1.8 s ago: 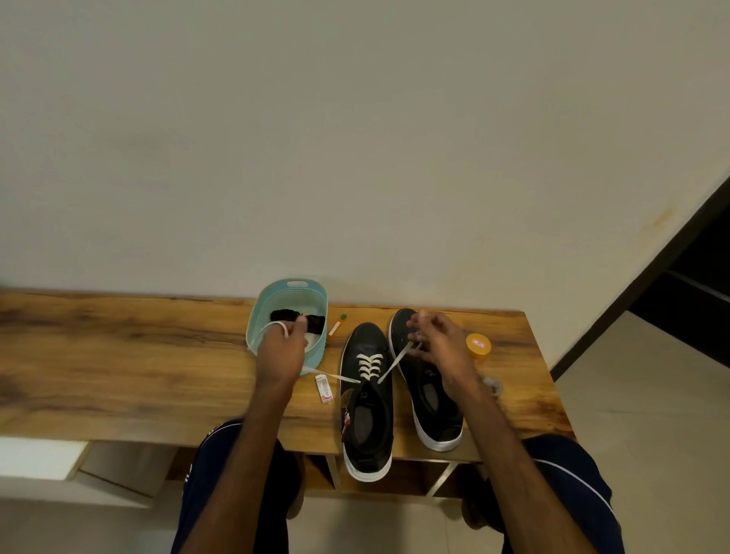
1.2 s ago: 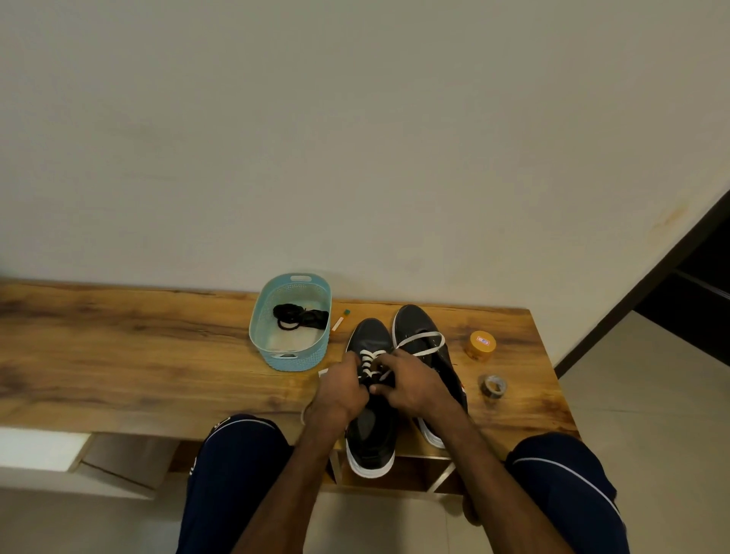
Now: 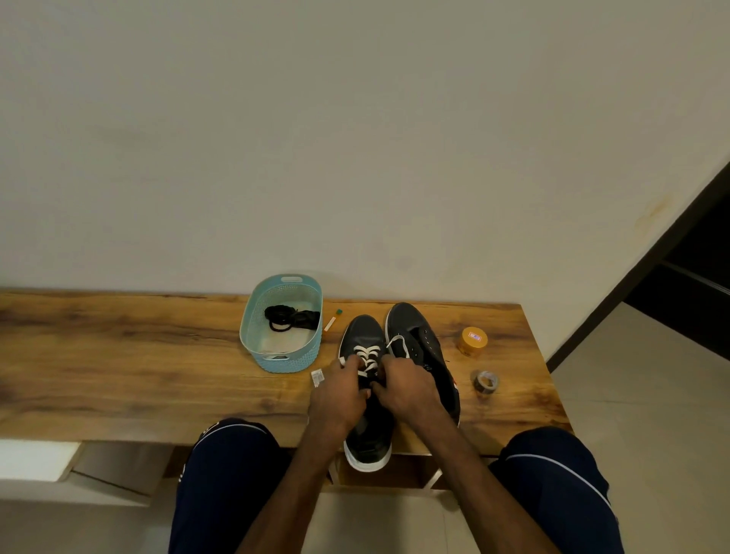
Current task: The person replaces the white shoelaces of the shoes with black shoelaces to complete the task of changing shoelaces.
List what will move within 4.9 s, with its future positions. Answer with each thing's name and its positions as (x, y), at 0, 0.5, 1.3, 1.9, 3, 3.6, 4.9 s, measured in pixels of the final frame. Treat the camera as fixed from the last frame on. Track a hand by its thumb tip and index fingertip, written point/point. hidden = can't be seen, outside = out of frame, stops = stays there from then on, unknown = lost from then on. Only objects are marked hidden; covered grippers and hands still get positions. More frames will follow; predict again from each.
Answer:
white shoelace: (366, 359) (356, 365) (357, 361) (365, 356) (363, 360) (385, 360) (366, 358)
left hand: (367, 387)/(360, 361) (318, 343)/(312, 339) (322, 342)/(313, 341) (365, 391)/(366, 354) (345, 397)/(366, 361) (347, 394)/(366, 363) (354, 360)/(359, 352)
right hand: (373, 380)/(381, 371) (380, 377)/(384, 377) (378, 377)/(386, 346) (374, 379)/(368, 357) (362, 375)/(376, 369) (418, 318)/(418, 322) (370, 379)/(384, 334)

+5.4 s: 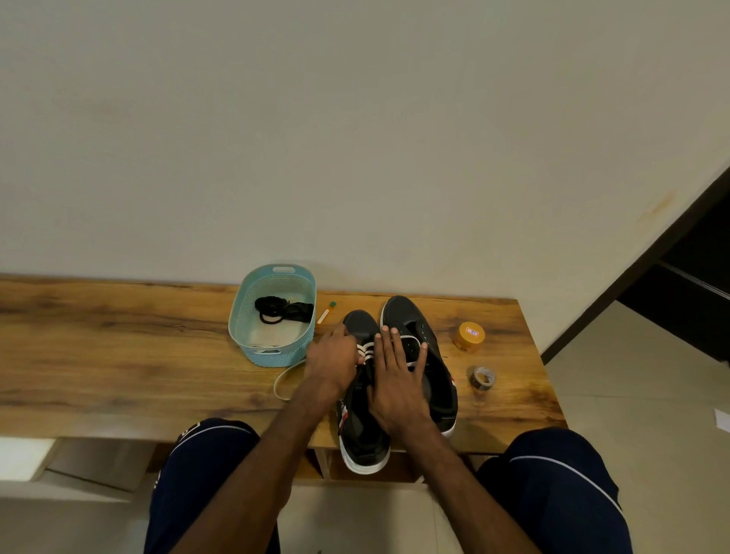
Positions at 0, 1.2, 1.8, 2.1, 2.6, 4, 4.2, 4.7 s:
white shoelace: (364, 353) (362, 350) (339, 366) (352, 360) (355, 361) (377, 351) stops
left hand: (360, 351)/(353, 338) (352, 347)/(361, 324) (314, 331)/(307, 308) (349, 390)/(357, 346) (355, 397)/(363, 355) (357, 399)/(357, 359) stops
right hand: (367, 374)/(381, 331) (366, 377)/(378, 335) (363, 375)/(366, 342) (363, 366)/(359, 352) (370, 362)/(365, 360) (414, 315)/(408, 316) (413, 319)/(415, 308) (407, 334)/(410, 337)

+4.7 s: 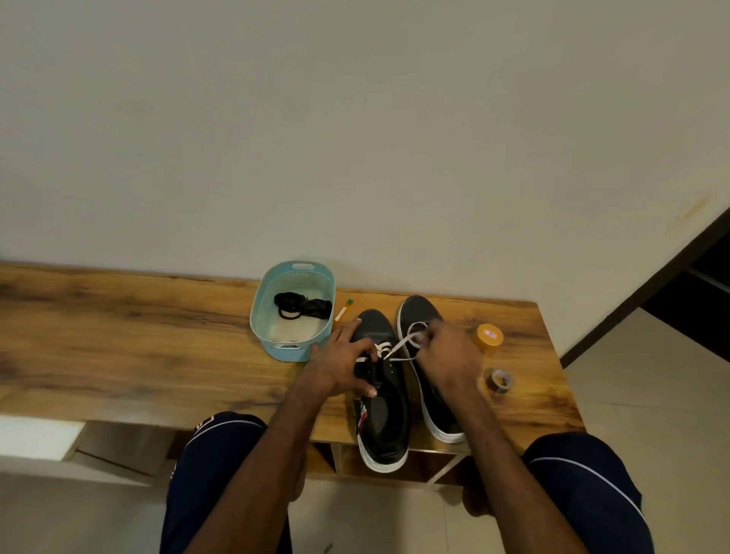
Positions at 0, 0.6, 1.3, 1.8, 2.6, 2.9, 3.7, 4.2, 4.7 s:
white shoelace: (395, 350) (388, 347) (373, 352) (367, 351) (368, 355) (372, 352) (366, 354) (376, 349) (373, 353)
left hand: (372, 396)/(372, 360) (377, 352)/(381, 341) (360, 347)/(357, 325) (343, 332)/(346, 322) (350, 347)/(356, 323) (352, 338)/(353, 322) (362, 398)/(368, 345) (363, 396)/(368, 353) (364, 401)/(374, 358)
right hand: (426, 334)/(428, 337) (381, 389)/(391, 356) (378, 383)/(395, 340) (387, 377)/(409, 340) (386, 386)/(410, 341) (387, 387)/(410, 341) (373, 370)/(366, 346) (369, 383)/(372, 347) (374, 367)/(373, 360)

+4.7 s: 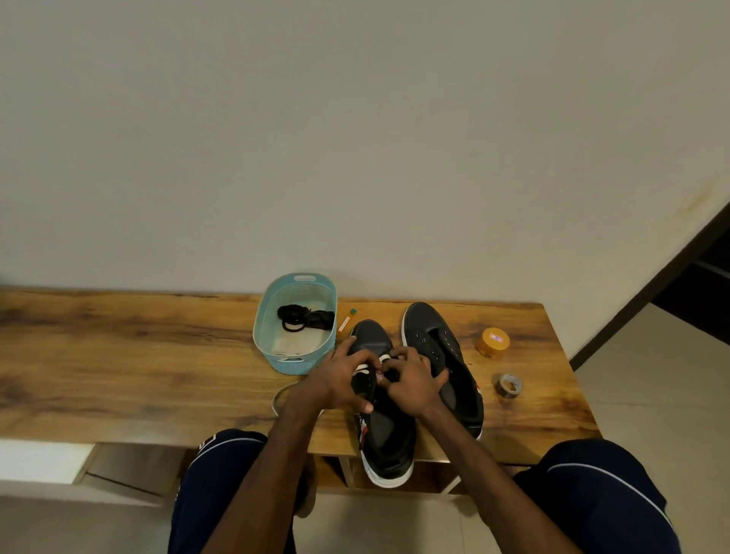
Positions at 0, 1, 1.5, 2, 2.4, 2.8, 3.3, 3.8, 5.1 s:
white shoelace: (378, 362) (384, 365) (387, 370) (405, 361) (382, 367) (404, 363) (386, 362) stops
left hand: (370, 411)/(379, 367) (377, 414)/(381, 364) (380, 417)/(382, 357) (379, 415)/(383, 362) (380, 416)/(380, 355) (394, 403)/(381, 364) (383, 369)/(383, 351) (379, 372)/(380, 351) (374, 352)/(370, 353)
right hand: (379, 376)/(378, 369) (391, 368)/(394, 370) (385, 359)/(397, 363) (452, 301)/(455, 325) (376, 370)/(385, 360) (430, 315)/(432, 326) (387, 370)/(393, 360) (374, 384)/(396, 355) (373, 390)/(411, 345)

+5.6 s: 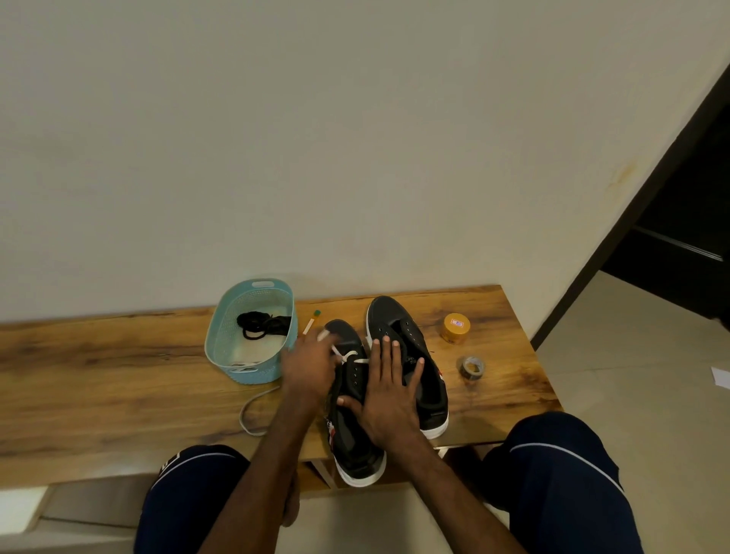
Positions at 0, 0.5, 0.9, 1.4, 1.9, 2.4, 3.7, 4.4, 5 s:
white shoelace: (344, 356) (346, 354) (315, 354) (342, 359) (319, 366) (320, 372) (361, 347) (368, 343) (362, 352)
left hand: (335, 350)/(336, 333) (321, 349)/(316, 331) (217, 334)/(219, 333) (332, 350)/(341, 340) (303, 361)/(297, 346) (345, 410)/(341, 361) (341, 420)/(335, 357) stops
right hand: (337, 391)/(379, 339) (339, 387)/(377, 344) (343, 383)/(377, 343) (343, 384)/(376, 345) (346, 379)/(364, 343) (348, 383)/(343, 356) (402, 318)/(403, 315) (415, 313)/(420, 303) (397, 312)/(400, 317)

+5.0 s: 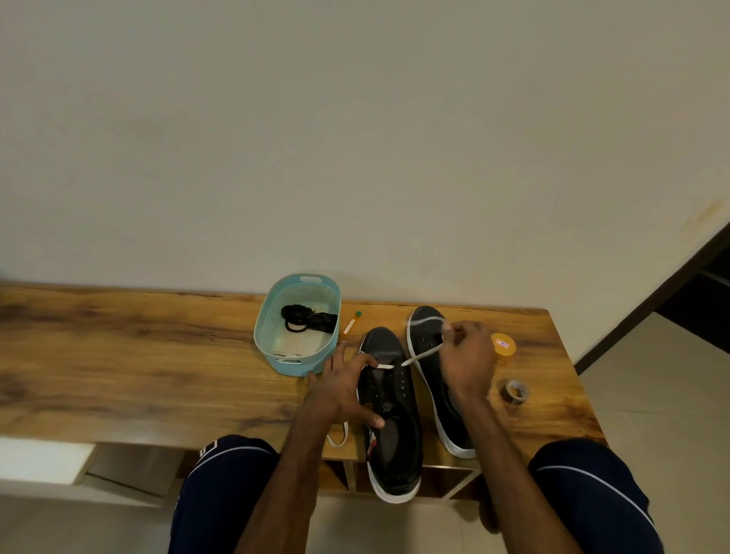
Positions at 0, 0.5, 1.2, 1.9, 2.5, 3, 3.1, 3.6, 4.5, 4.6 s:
white shoelace: (407, 361) (406, 361) (384, 360) (410, 362) (338, 350) (334, 389) (334, 388) (341, 390) (364, 357) (379, 358)
left hand: (380, 426)/(375, 366) (384, 370)/(385, 364) (361, 330)/(355, 343) (394, 368)/(398, 361) (283, 297)/(290, 292) (390, 373)/(383, 360) (390, 364)/(384, 357) (327, 321)/(325, 323) (370, 380)/(364, 397) (369, 379)/(366, 395)
right hand: (448, 326)/(449, 331) (393, 380)/(411, 369) (398, 388)/(410, 378) (394, 388)/(411, 370) (403, 392)/(412, 378) (403, 393)/(411, 384) (404, 393)/(413, 382) (395, 386)/(404, 354) (417, 322)/(412, 323) (443, 312)/(438, 323)

